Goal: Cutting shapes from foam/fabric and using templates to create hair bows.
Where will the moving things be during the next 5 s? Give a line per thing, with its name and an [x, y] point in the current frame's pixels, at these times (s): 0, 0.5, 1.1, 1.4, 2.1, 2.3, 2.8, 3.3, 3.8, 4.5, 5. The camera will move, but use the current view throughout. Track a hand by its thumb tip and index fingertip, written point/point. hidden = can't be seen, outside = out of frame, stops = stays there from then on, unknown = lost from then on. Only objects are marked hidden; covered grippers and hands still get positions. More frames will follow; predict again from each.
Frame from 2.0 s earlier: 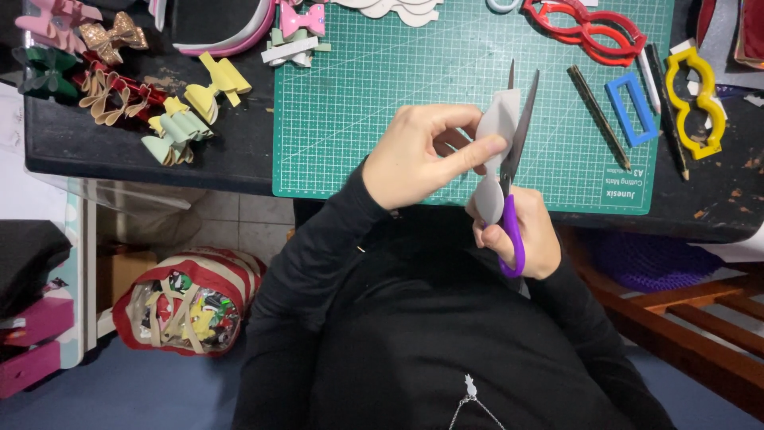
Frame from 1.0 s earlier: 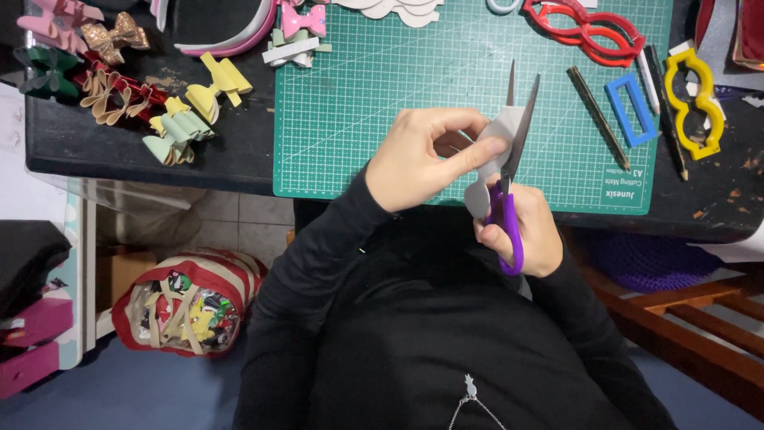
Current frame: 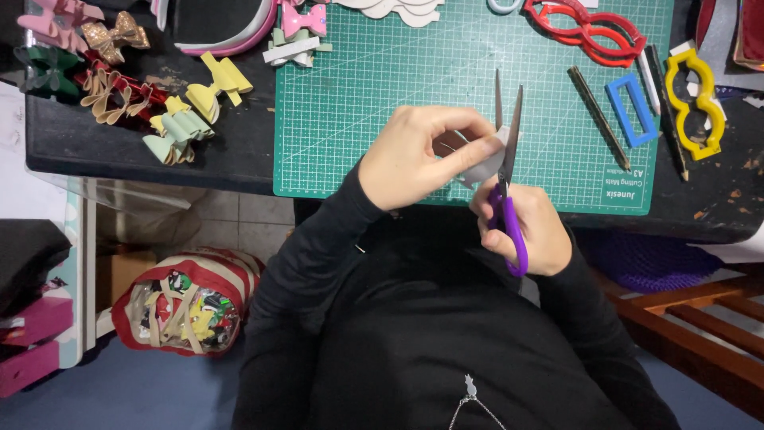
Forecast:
purple-handled scissors: [503, 182] [503, 187] [503, 185] [503, 185] [503, 187] [503, 187] [503, 182] [587, 151] [564, 137] [437, 174] [474, 185]
white bow-shaped cutout: [481, 165] [479, 170] [481, 165] [491, 177] [495, 187] [494, 188] [493, 189] [363, 191] [329, 223] [283, 228] [334, 144]
left hand: [494, 146]/[497, 143] [490, 151]/[490, 148] [489, 142]/[488, 141] [494, 149]/[495, 149] [499, 158]/[498, 160] [499, 160]/[500, 161] [494, 163]/[496, 164] [349, 175]/[356, 168] [319, 223]/[312, 196] [277, 231]/[268, 212] [324, 131]/[330, 114]
right hand: [482, 241]/[487, 218] [475, 242]/[497, 228] [473, 236]/[493, 231] [472, 235]/[492, 227] [471, 237]/[479, 225] [471, 236]/[477, 225] [471, 228]/[474, 226] [528, 179]/[543, 172] [510, 169]/[530, 155] [429, 197]/[441, 185] [441, 221]/[465, 206]

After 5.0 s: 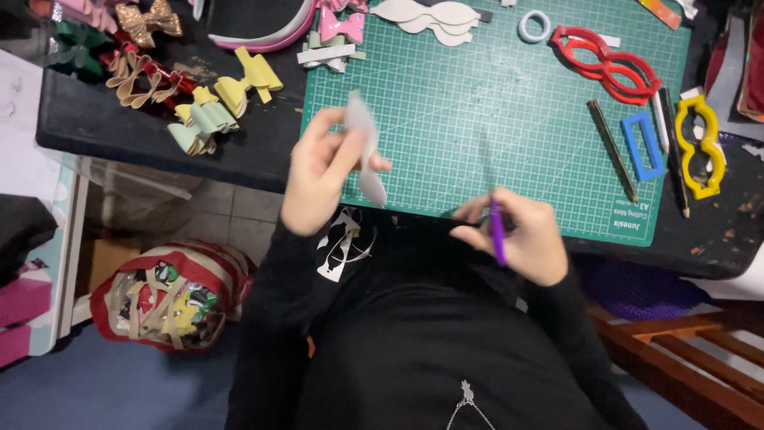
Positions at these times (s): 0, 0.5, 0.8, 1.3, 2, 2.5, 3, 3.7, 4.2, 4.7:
purple-handled scissors: [493, 201] [588, 203] [597, 198] [605, 191] [626, 177] stops
white bow-shaped cutout: [365, 149] [443, 24] [439, 30] [444, 34] stops
small curled tan scrap: hidden hidden hidden hidden hidden hidden hidden [452, 176] [418, 153] [409, 144]
round shiny red fabric with tan back: hidden hidden hidden hidden hidden hidden hidden hidden outside [753, 128]
left hand: [355, 136]/[361, 121] [432, 18]/[435, 11] [438, 40]/[432, 7] [434, 51]/[426, 25] [446, 201]/[452, 182] [406, 225]/[406, 215] [419, 219]/[421, 206] [453, 186]/[444, 170] [415, 157]/[399, 139] [404, 149]/[386, 141]
right hand: [456, 232]/[480, 220] [535, 223]/[551, 217] [540, 218]/[556, 211] [556, 222]/[579, 199] [731, 170]/[743, 160] unknown

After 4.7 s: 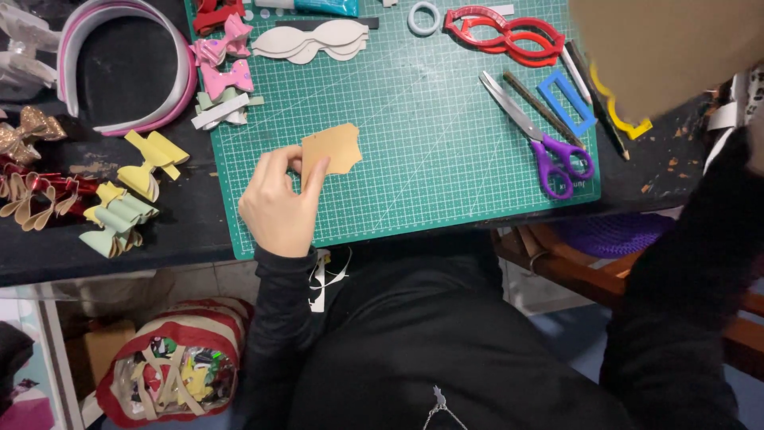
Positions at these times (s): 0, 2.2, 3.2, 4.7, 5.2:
small curled tan scrap: [331, 149] [335, 150] [302, 161] stops
round shiny red fabric with tan back: [668, 42] [685, 57] [478, 156] [415, 187] [415, 187]
left hand: [324, 158]/[302, 156] [330, 166]/[319, 153] [418, 245]/[410, 211] [369, 258]/[349, 259] [353, 274]/[340, 266]
right hand: [711, 91]/[696, 91] outside/[754, 112] [515, 182]/[514, 196] unknown

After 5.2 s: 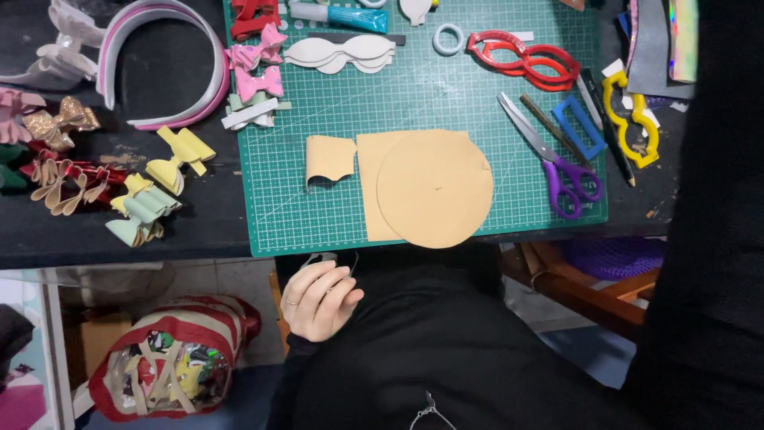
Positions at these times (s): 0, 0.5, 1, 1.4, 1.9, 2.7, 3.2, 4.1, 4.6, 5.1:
blue bow-shaped template: hidden hidden [425, 182] [423, 183] [424, 204] [422, 188] [424, 200] stops
left hand: [362, 284]/[350, 276] [377, 270]/[360, 259] [383, 269]/[362, 249] [392, 269]/[389, 248] [391, 264]/[389, 246] stops

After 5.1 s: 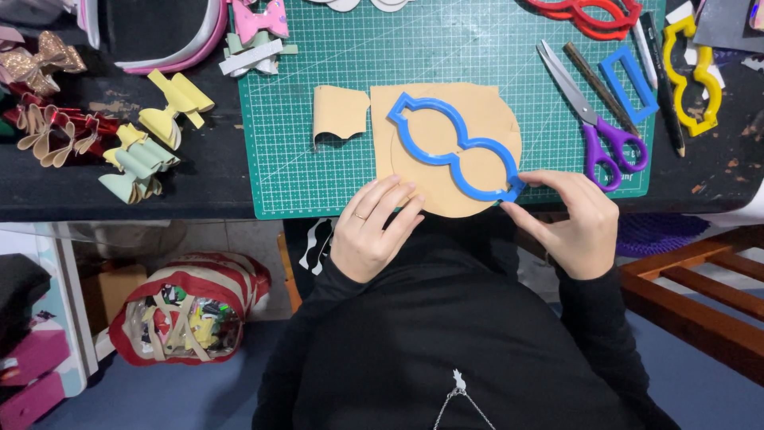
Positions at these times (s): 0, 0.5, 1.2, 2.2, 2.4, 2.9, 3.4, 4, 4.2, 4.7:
round shiny red fabric with tan back: [456, 153] [456, 153] [456, 153] [457, 150] [457, 146] [285, 227] [347, 289] [388, 258] stops
blue bow-shaped template: [458, 150] [459, 151] [471, 130] [467, 146] [483, 135] [475, 118] [435, 118] [438, 102] [436, 104] [434, 110]
left hand: [418, 216]/[419, 195] [418, 217]/[419, 196] [418, 217]/[421, 195] [442, 213]/[435, 195] [440, 204]/[437, 190] [224, 272]/[202, 260] [313, 273]/[301, 247] [398, 235]/[389, 188] stops
right hand: [509, 201]/[529, 174] [508, 199]/[529, 174] [517, 180]/[542, 156] [518, 195]/[541, 173] [531, 191]/[555, 171] [539, 163]/[563, 143] [500, 156]/[521, 130] [498, 133]/[521, 104] [498, 137]/[523, 106] [492, 150]/[516, 117]

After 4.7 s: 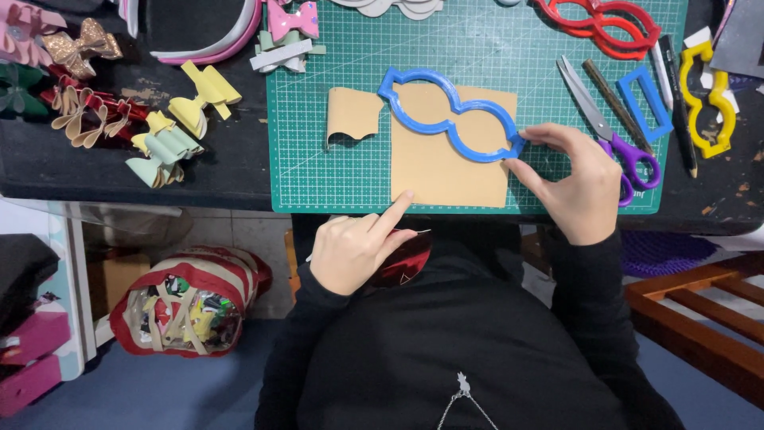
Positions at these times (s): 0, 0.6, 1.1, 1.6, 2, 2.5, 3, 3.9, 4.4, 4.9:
right hand: [508, 159]/[534, 129] [512, 161]/[536, 131] [512, 162]/[535, 132] [508, 165]/[534, 135] [509, 167]/[534, 139] stops

